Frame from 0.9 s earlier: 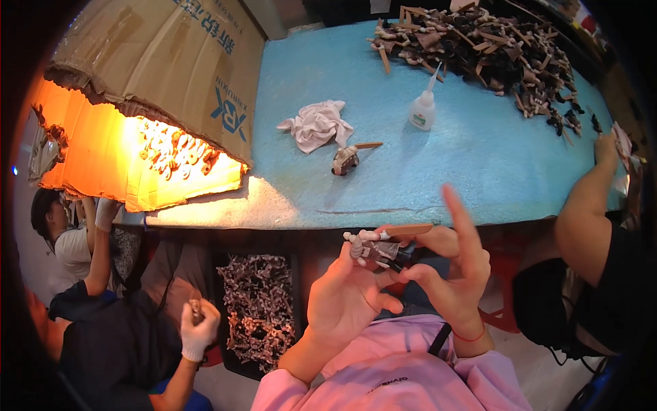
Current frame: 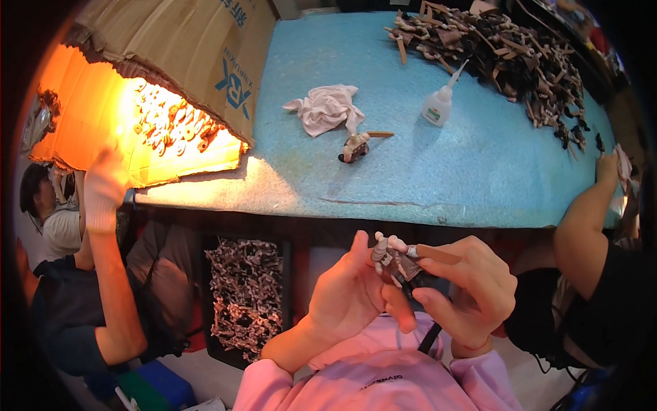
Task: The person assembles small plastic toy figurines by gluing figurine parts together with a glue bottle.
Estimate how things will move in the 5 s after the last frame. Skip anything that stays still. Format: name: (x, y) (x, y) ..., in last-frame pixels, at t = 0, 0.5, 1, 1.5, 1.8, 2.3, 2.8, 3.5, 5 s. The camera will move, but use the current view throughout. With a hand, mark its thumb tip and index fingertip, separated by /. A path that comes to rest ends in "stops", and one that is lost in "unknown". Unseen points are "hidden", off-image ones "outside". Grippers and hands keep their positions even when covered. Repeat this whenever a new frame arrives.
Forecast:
grey and white figurine with tan blade: (398, 262) (402, 274) (398, 280) (393, 283) (390, 288) (389, 283) (387, 274) (388, 270) (380, 277)
left hand: (343, 233)/(399, 238) (344, 258)/(415, 258) (353, 273)/(417, 260) (360, 289)/(416, 263) (364, 298)/(409, 271) (354, 284)/(407, 269) (348, 266)/(404, 251) (380, 283)/(397, 247) (347, 285)/(401, 256)
right hand: (408, 293)/(429, 259) (416, 298)/(428, 268) (416, 293)/(421, 272) (415, 290)/(414, 273) (412, 293)/(408, 274) (411, 292)/(407, 273) (409, 279)/(409, 259) (423, 274)/(446, 217) (399, 289)/(408, 255)

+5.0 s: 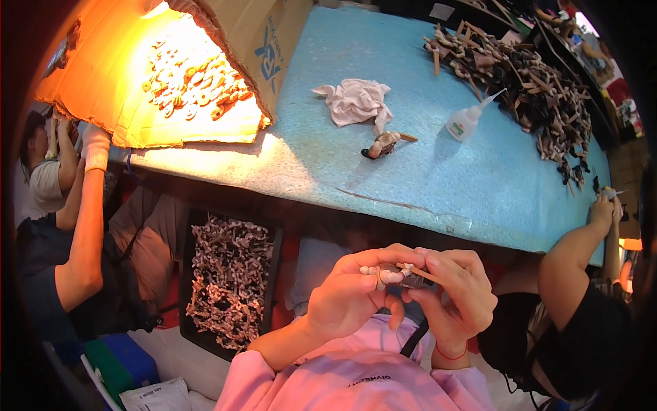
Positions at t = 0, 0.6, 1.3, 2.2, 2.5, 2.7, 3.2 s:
left hand: (367, 280)/(417, 257) (372, 277)/(412, 264) (376, 274)/(406, 258) (372, 281)/(408, 261) (380, 276)/(406, 261) (384, 274)/(406, 259) (377, 277)/(401, 254)
right hand: (407, 290)/(427, 257) (399, 289)/(420, 261) (401, 282)/(417, 251) (400, 286)/(417, 257) (401, 283)/(415, 254) (400, 280)/(413, 252) (395, 279)/(408, 250)

